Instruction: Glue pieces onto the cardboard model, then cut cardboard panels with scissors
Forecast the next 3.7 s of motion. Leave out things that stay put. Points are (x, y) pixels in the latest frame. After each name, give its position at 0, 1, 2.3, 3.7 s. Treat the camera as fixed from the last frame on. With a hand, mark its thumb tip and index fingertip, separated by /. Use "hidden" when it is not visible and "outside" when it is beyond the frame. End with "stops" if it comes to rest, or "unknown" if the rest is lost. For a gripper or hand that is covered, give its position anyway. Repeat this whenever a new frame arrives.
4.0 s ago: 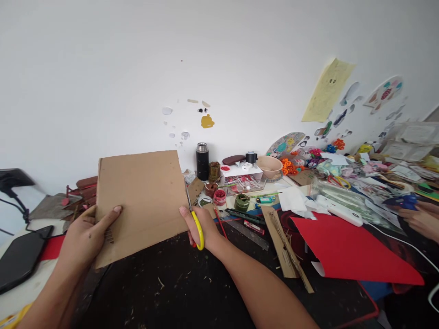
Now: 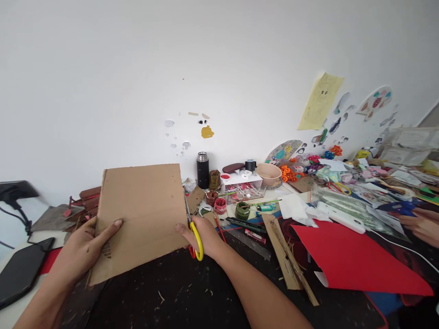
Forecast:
left hand: (128, 219)/(120, 224) (139, 223)/(130, 219) (137, 220)/(127, 226) (138, 225)/(127, 223)
right hand: (172, 229)/(180, 230) (179, 218)/(182, 224) (181, 214)/(186, 231) (183, 215)/(187, 229)

